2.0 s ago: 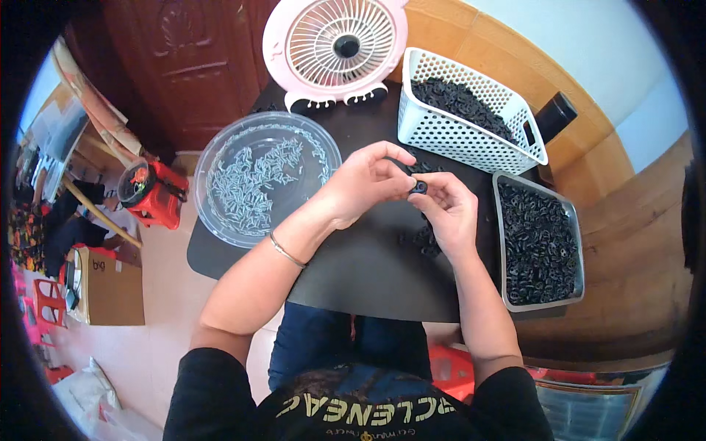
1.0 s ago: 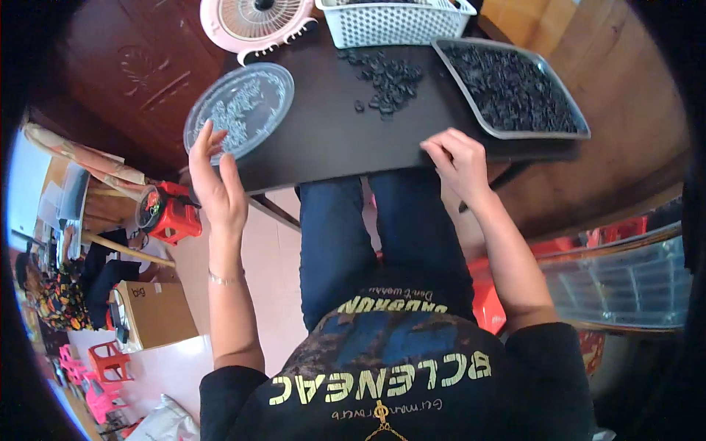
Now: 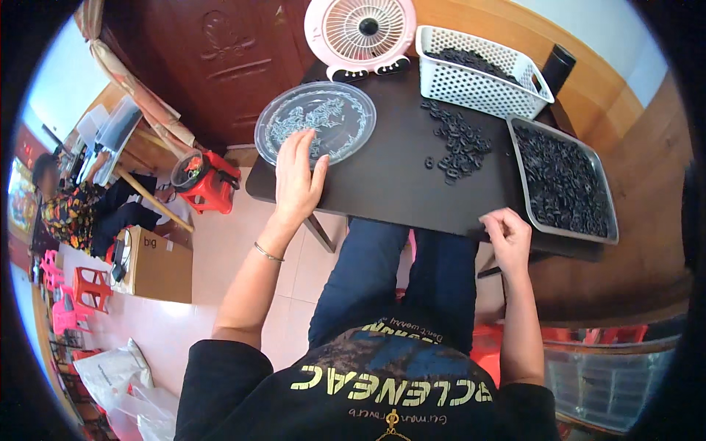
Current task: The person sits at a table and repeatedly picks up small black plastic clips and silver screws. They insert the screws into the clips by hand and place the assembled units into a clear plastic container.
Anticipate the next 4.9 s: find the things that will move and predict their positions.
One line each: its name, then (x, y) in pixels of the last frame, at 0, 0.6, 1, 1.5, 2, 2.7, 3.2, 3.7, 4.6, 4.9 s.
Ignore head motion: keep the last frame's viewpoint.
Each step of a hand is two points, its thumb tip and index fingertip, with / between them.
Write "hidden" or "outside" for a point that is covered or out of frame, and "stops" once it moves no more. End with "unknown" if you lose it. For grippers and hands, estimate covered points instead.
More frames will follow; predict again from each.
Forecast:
small silver screw: hidden hidden (332, 121) (421, 100) (428, 120) (418, 113) stops
black oval plastic clip: hidden hidden hidden hidden (448, 174) (430, 116) stops
left hand: (323, 157)/(313, 131) (334, 126)/(334, 124) (334, 123)/(333, 117) (420, 101)/(420, 97) (423, 118)/(429, 120) (413, 111)/(417, 115) (413, 113)/(417, 120) (414, 114)/(417, 121) (416, 112)/(419, 120) (419, 115)/(422, 118)
right hand: (486, 219)/(487, 220) (448, 131)/(449, 129) (437, 148)/(437, 139) (440, 162)/(439, 156) (455, 194)/(454, 185) (434, 119)/(429, 109) (429, 121)/(426, 113) stops

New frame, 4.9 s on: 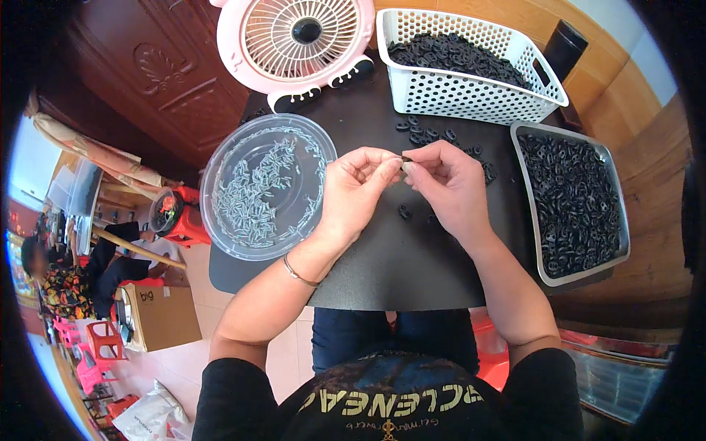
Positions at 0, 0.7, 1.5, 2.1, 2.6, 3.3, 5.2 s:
small silver screw: (402, 159) (396, 162) (398, 164) (397, 162) (399, 164) (438, 145) (415, 166)
black oval plastic clip: (406, 161) (403, 164) (402, 166) (401, 163) (403, 165) (442, 146) (422, 165)
black oval plastic clip: hidden hidden hidden hidden hidden (434, 223) (404, 165)
left hand: (396, 160)/(400, 161) (389, 155)/(393, 168) (395, 163)/(394, 164) (392, 160)/(393, 167) (395, 166)/(396, 165) (425, 231)/(434, 217) (401, 170)/(408, 151)
right hand: (410, 170)/(407, 161) (412, 168)/(411, 160) (410, 165)/(408, 158) (412, 166)/(408, 160) (412, 166)/(408, 160) (447, 147)/(443, 138) (425, 175)/(421, 160)

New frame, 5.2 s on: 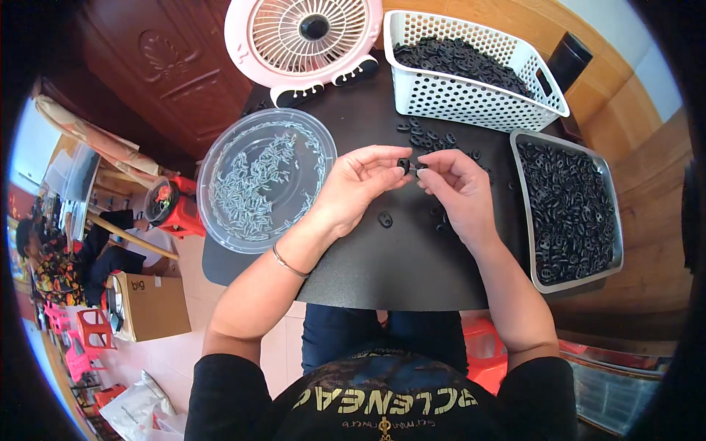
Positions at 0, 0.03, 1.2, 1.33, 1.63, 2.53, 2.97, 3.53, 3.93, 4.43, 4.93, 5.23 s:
black oval plastic clip: (421, 166) (422, 166) (418, 169) (419, 170) (416, 169) (410, 182) (417, 177) hidden hidden hidden hidden hidden
black oval plastic clip: (404, 165) (404, 165) (409, 169) (409, 170) (408, 169) (405, 181) (412, 177) hidden hidden hidden hidden hidden
left hand: (400, 170)/(408, 152) (401, 171)/(408, 152) (405, 176)/(408, 160) (407, 177)/(408, 162) (405, 177)/(409, 164) (397, 177)/(395, 168) (398, 167)/(398, 153) outside (282, 172)/(290, 162) (284, 178)/(291, 164) (312, 171)/(312, 165) (304, 167)/(305, 161)
right hand: (424, 176)/(421, 161) (424, 175)/(421, 161) (420, 177)/(425, 169) (421, 178)/(425, 170) (418, 177)/(422, 170) (406, 194)/(406, 174) (412, 188)/(414, 171) (462, 48)/(479, 24) (453, 155)/(452, 139) (447, 176)/(444, 168) (445, 177)/(442, 170) (442, 179)/(438, 170)

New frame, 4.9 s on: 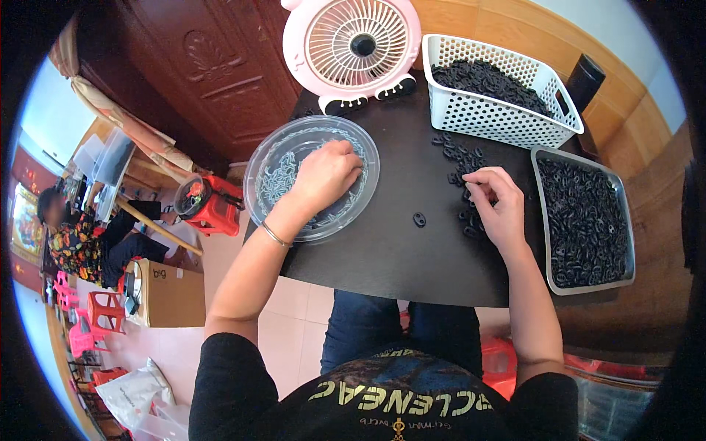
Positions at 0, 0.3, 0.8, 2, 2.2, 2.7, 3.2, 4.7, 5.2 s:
small silver screw: hidden (352, 169) (360, 131) (434, 170) (431, 167) (434, 173) stops
black oval plastic clip: hidden hidden hidden hidden hidden hidden (449, 198) (444, 175) (443, 176)
left hand: (355, 173)/(355, 168) (348, 169)/(349, 164) (361, 136)/(361, 154) (432, 172)/(433, 172) (429, 169)/(430, 169) (432, 175)/(433, 173) (432, 171)/(434, 175) stops
right hand: (473, 185)/(470, 179) (470, 187)/(467, 179) (486, 208)/(484, 201) (468, 197)/(464, 190) (472, 198)/(469, 190) (467, 200)/(461, 192) (458, 199)/(457, 193) (450, 183)/(446, 164) (448, 182)/(450, 173)

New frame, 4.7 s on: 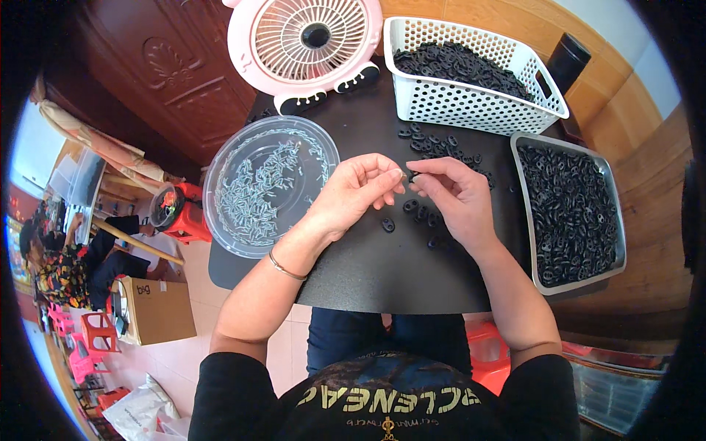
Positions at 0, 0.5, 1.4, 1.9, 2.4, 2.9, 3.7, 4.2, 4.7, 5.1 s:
small silver screw: (403, 173) (403, 175) (404, 172) (405, 174) (414, 168) (423, 162) (419, 161) (408, 167) hidden hidden
black oval plastic clip: (413, 174) (412, 176) (414, 171) (411, 172) (432, 154) (426, 161) (425, 161) (416, 168) (410, 171) (410, 173)
black oval plastic clip: (409, 205) (409, 205) (409, 205) (409, 205) (409, 205) (399, 203) (404, 180) (400, 168) (406, 173) (408, 174)
left hand: (400, 171)/(402, 179) (401, 173)/(402, 180) (397, 167)/(398, 178) (401, 175)/(401, 178) (405, 186)/(409, 172) (396, 206)/(401, 195) (391, 180)/(397, 174) (397, 169)/(399, 166) (401, 172)/(402, 177) (399, 172)/(400, 168)
right hand: (420, 183)/(414, 162) (418, 181)/(419, 171) (419, 177)/(421, 170) (418, 179)/(418, 171) (435, 159)/(429, 146) (431, 164)/(428, 154) (428, 167)/(422, 153) (420, 174)/(416, 160) (414, 178)/(415, 170) (413, 178)/(414, 172)

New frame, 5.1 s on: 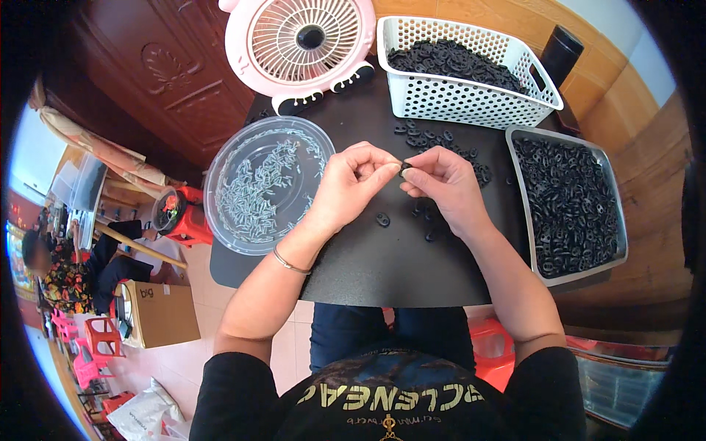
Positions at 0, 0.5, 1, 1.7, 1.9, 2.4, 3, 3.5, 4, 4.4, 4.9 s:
black oval plastic clip: (406, 168) (406, 169) (408, 167) (406, 168) (411, 161) (427, 147) (411, 165) stops
black oval plastic clip: (402, 166) (400, 169) (402, 167) (401, 169) (399, 167) (394, 164) (388, 160) (395, 169) (393, 165) stops
left hand: (394, 167)/(395, 164) (395, 172)/(391, 176) (395, 167)/(395, 167) (398, 166)/(391, 177) (387, 156)/(389, 167) (388, 166)/(398, 150) (385, 158)/(396, 147) (393, 171)/(396, 162) (389, 163)/(392, 154) stops
right hand: (409, 172)/(410, 167) (407, 175)/(408, 169) (409, 172)/(410, 167) (408, 174)/(410, 168) (413, 168)/(413, 159) (433, 152)/(432, 143) (419, 166)/(415, 159) stops

